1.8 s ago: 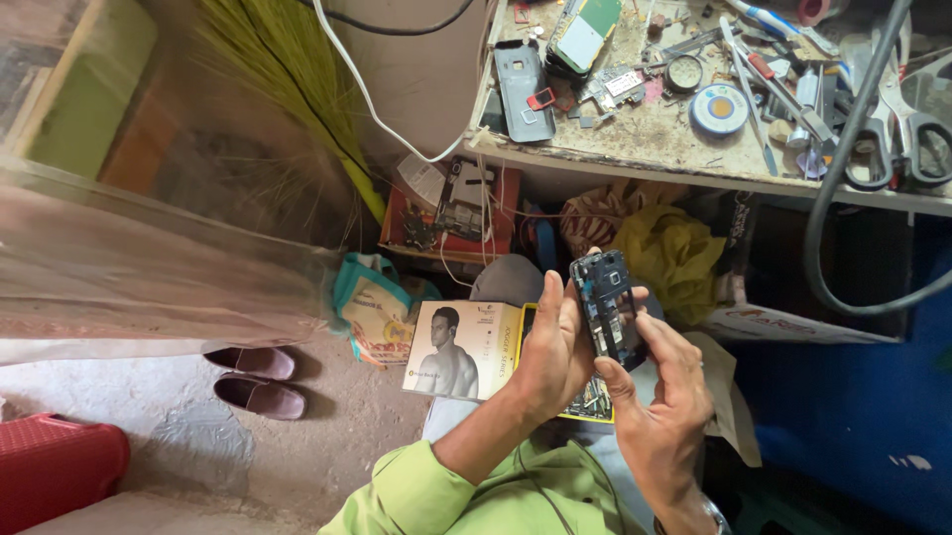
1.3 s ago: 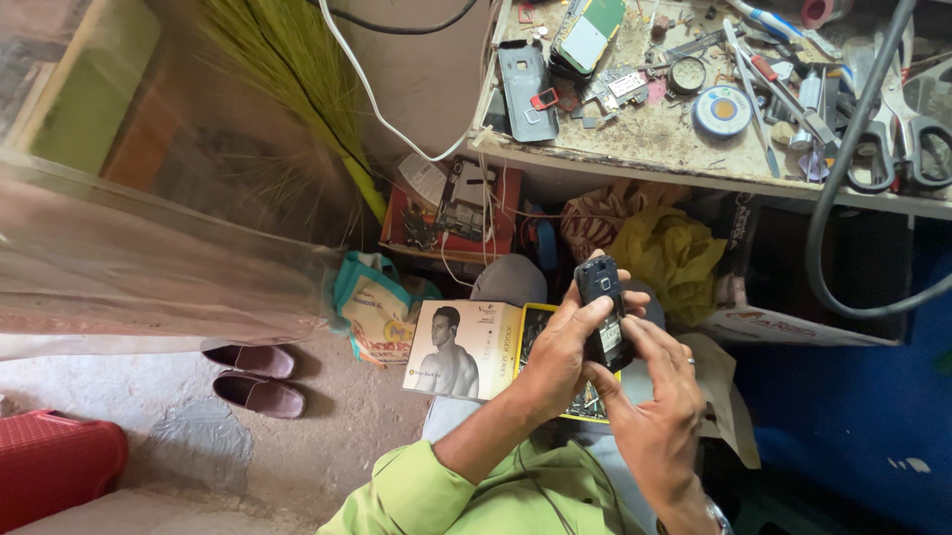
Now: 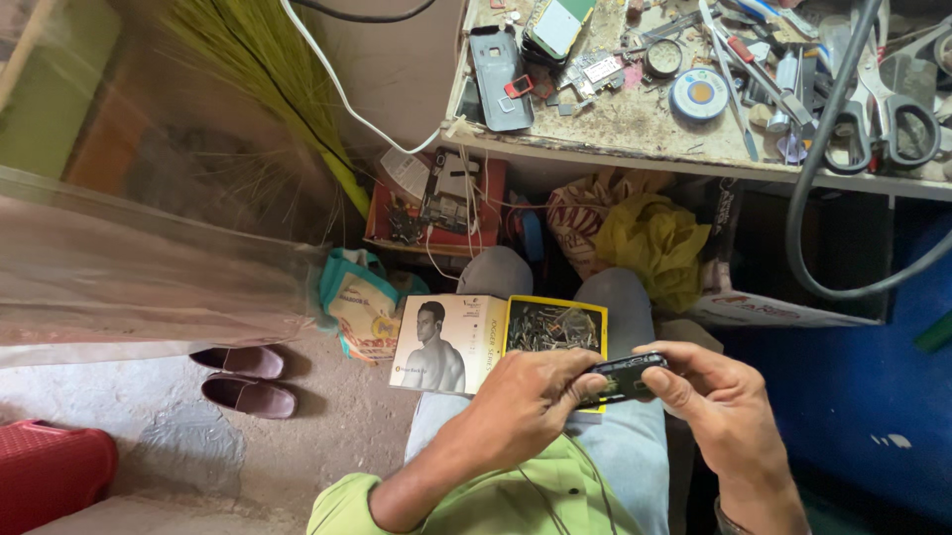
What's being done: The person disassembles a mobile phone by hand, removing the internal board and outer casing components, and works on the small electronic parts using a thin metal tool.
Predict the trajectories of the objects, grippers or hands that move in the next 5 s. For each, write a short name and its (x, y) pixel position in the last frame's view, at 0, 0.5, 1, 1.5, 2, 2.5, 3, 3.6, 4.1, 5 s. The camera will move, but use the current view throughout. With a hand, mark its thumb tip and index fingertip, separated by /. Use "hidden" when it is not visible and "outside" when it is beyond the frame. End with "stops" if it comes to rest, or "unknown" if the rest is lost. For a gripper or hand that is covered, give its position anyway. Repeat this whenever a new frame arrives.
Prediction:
phone body with blue circuit board: (620, 377) (607, 373) (612, 382) (598, 387) (585, 388) (565, 381) (572, 368) (565, 362) (565, 361) (557, 352)
black phone housing frame: (622, 380) (607, 379) (612, 387) (600, 390) (587, 387) (565, 376) (577, 365) (572, 360) (571, 358) (580, 338)
left hand: (601, 382)/(603, 369) (574, 391)/(579, 370) (571, 396)/(573, 376) (561, 392)/(570, 371) (579, 397)/(591, 394) (556, 355)/(574, 338) (543, 341)/(568, 304) (543, 342)/(562, 299) (547, 340)/(565, 297) (536, 322)/(557, 291)
right hand: (651, 376)/(638, 352) (655, 378)/(646, 350) (656, 394)/(645, 363) (639, 393)/(628, 365) (620, 398)/(623, 357) (593, 393)/(628, 336) (565, 405)/(588, 332) (563, 401)/(582, 328) (561, 397)/(582, 330) (573, 381)/(598, 320)

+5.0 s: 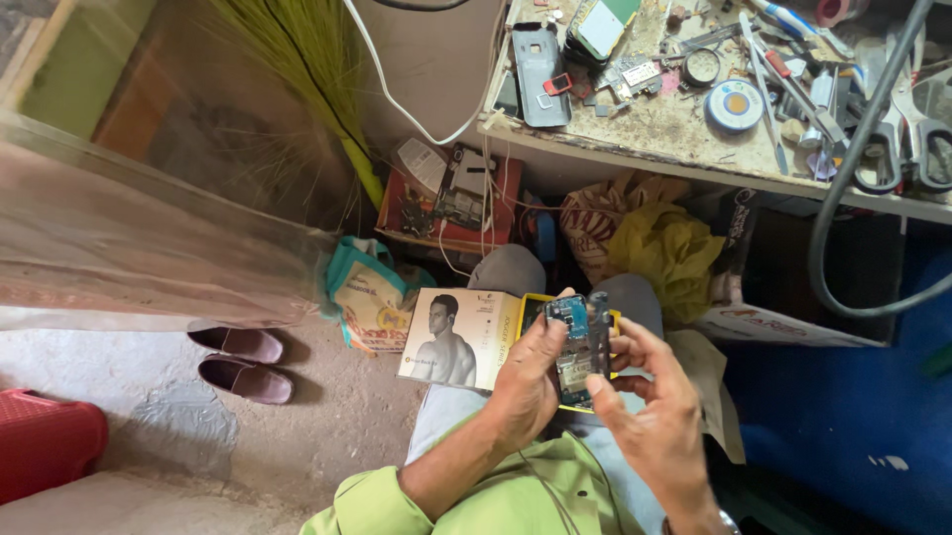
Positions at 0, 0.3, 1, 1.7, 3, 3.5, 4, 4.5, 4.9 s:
phone body with blue circuit board: (573, 352) (572, 355) (566, 346) (566, 356) (556, 349) (561, 358) (553, 355) (556, 352) (547, 350)
black phone housing frame: (598, 339) (618, 343) (640, 348) (572, 351) (602, 336) (561, 353) (558, 350) (562, 349) (571, 354)
left hand: (554, 321)/(575, 292) (564, 328)/(579, 302) (575, 334)/(567, 283) (529, 310)/(562, 279) (541, 332)/(554, 282) (519, 310)/(557, 283) (511, 311)/(553, 277) (514, 321)/(555, 279) (516, 329)/(555, 282)
right hand: (590, 380)/(617, 322) (609, 379)/(635, 320) (633, 377)/(653, 319) (562, 387)/(564, 324) (593, 373)/(611, 311) (553, 389)/(557, 326) (547, 392)/(559, 324) (553, 394)/(557, 328) (559, 395)/(571, 335)

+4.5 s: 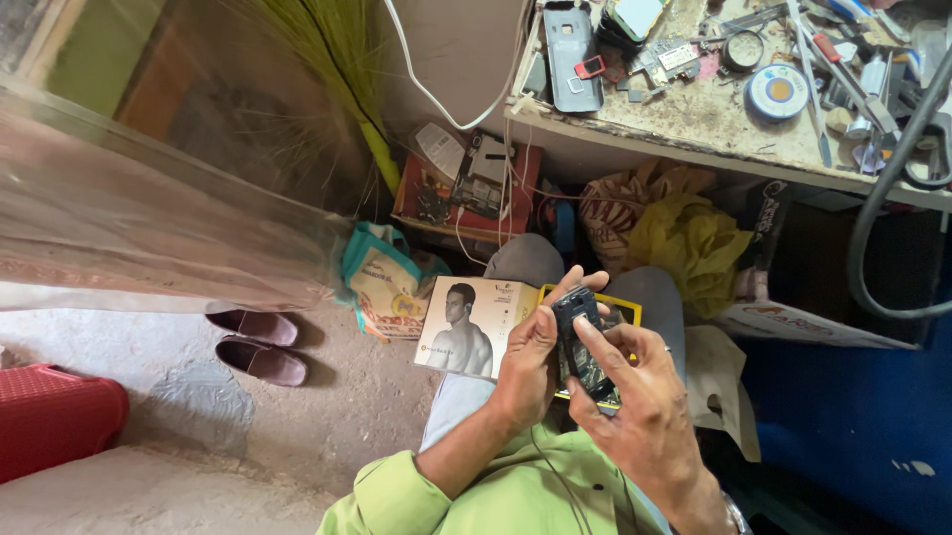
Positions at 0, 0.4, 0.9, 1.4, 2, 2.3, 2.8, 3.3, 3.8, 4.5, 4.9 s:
phone body with blue circuit board: (580, 345) (571, 343) (576, 341) (578, 341) (576, 343) (576, 342) (572, 345) (588, 385) (579, 389) (591, 369) (588, 382)
black phone housing frame: (586, 342) (595, 348) (592, 350) (590, 351) (589, 351) (586, 351) (578, 352) (588, 389) (579, 386) (591, 373) (588, 385)
left hand: (538, 311)/(581, 270) (541, 319)/(581, 273) (548, 326)/(585, 277) (552, 326)/(590, 280) (554, 331)/(588, 281) (551, 329)/(585, 281) (559, 331)/(581, 286) (591, 372)/(596, 343) (578, 343)/(586, 332) (584, 359)/(591, 342) (587, 363)/(595, 348)
right hand: (574, 387)/(582, 321) (580, 389)/(596, 328) (577, 391)/(584, 330) (575, 390)/(587, 328) (577, 396)/(586, 332) (569, 392)/(581, 332) (560, 390)/(574, 333) (612, 369)/(607, 352) (595, 372)/(598, 326) (603, 372)/(600, 345) (607, 376)/(604, 358)

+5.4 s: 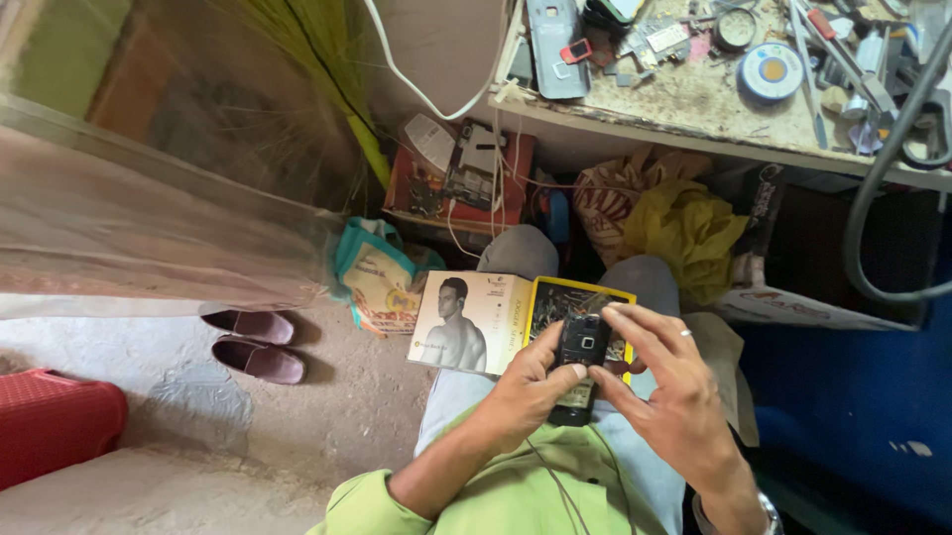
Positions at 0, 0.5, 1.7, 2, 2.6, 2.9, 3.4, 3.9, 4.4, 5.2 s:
phone body with blue circuit board: (577, 373) (556, 353) (553, 334) (552, 337) (551, 336) (553, 334) (556, 325) (571, 339) (568, 331) (574, 344)
black phone housing frame: (577, 369) (556, 350) (587, 316) (654, 325) (653, 332) (650, 331) (614, 337) (580, 339) (581, 340) (582, 351)
left hand: (583, 371)/(597, 329) (562, 339)/(562, 302) (534, 313)/(537, 273) (550, 322)/(544, 278) (550, 322)/(548, 283) (519, 304)/(545, 271) (519, 304)/(554, 268) (533, 321)/(560, 275) (539, 328)/(560, 278) (566, 343)/(573, 290)
right hand: (598, 374)/(611, 310) (588, 359)/(611, 308) (591, 383)/(599, 328) (699, 380)/(633, 319) (704, 376)/(626, 339) (703, 373)/(625, 340) (633, 405)/(620, 326) (594, 400)/(576, 325) (588, 393)/(572, 328) (578, 400)/(577, 337)

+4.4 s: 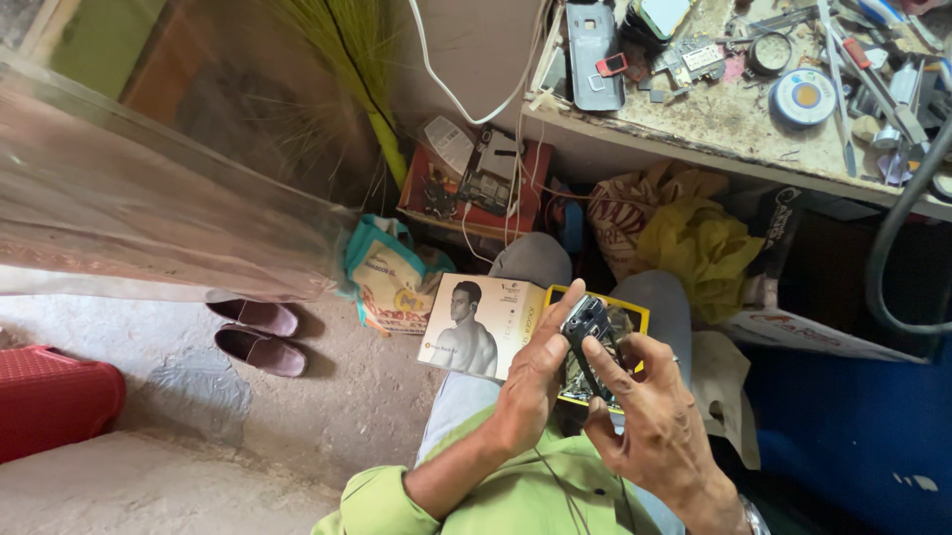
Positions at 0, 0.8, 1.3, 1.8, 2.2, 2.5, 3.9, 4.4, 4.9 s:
phone body with blue circuit board: (583, 342) (587, 355) (702, 343) (643, 337) (567, 364) (610, 387) (593, 397) (594, 399) (588, 403)
black phone housing frame: (595, 351) (595, 362) (705, 349) (645, 343) (568, 372) (610, 393) (595, 392) (657, 393) (752, 371)
left hand: (555, 337)/(577, 287) (581, 353)/(589, 301) (682, 355)/(694, 357) (625, 344)/(624, 335) (560, 366)/(565, 338) (603, 386)/(611, 358) (586, 359)/(603, 353) (590, 388)/(610, 345) (585, 380)/(607, 349)

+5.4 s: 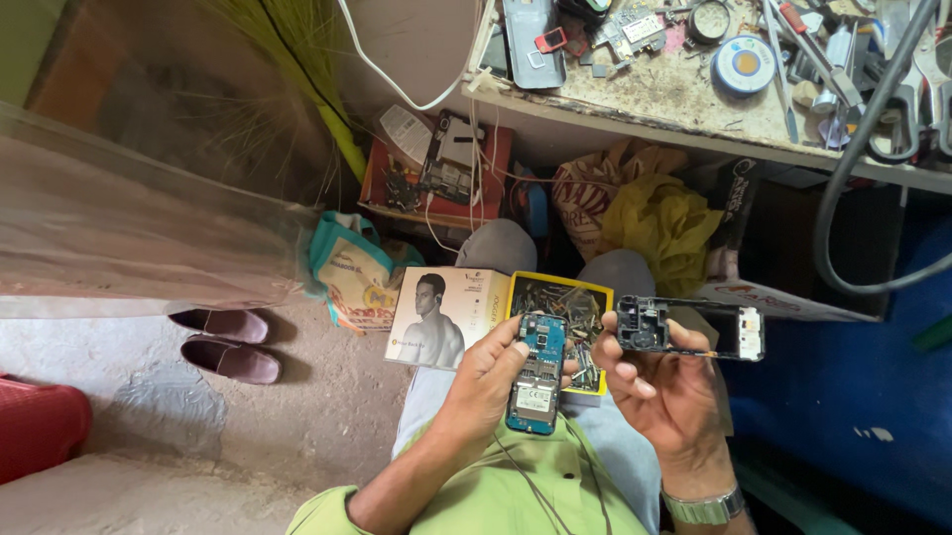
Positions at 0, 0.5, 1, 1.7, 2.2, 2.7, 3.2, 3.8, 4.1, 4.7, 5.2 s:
phone body with blue circuit board: (535, 374) (534, 374) (535, 376) (534, 377) (535, 375) (537, 376) (534, 358) (548, 355) (544, 347) (564, 341) (573, 356)
black phone housing frame: (689, 328) (685, 328) (683, 330) (675, 335) (680, 344) (679, 343) (682, 338) (556, 348) (550, 342) (565, 346) (573, 361)
left hand: (526, 340)/(555, 325) (523, 340)/(552, 328) (524, 343)/(552, 332) (525, 343)/(552, 332) (526, 342)/(553, 331) (529, 343)/(553, 332) (539, 349)/(547, 317) (526, 336)/(550, 293) (534, 315)/(552, 283) (560, 336)/(569, 306) (565, 352)/(573, 333)
right hand: (685, 326)/(611, 323) (689, 327)/(608, 324) (682, 327)/(608, 326) (669, 330)/(603, 329) (670, 335)/(602, 330) (670, 336)/(602, 331) (669, 331)/(605, 328) (566, 343)/(568, 287) (565, 336)/(565, 279) (575, 344)/(573, 315) (577, 370)/(579, 346)

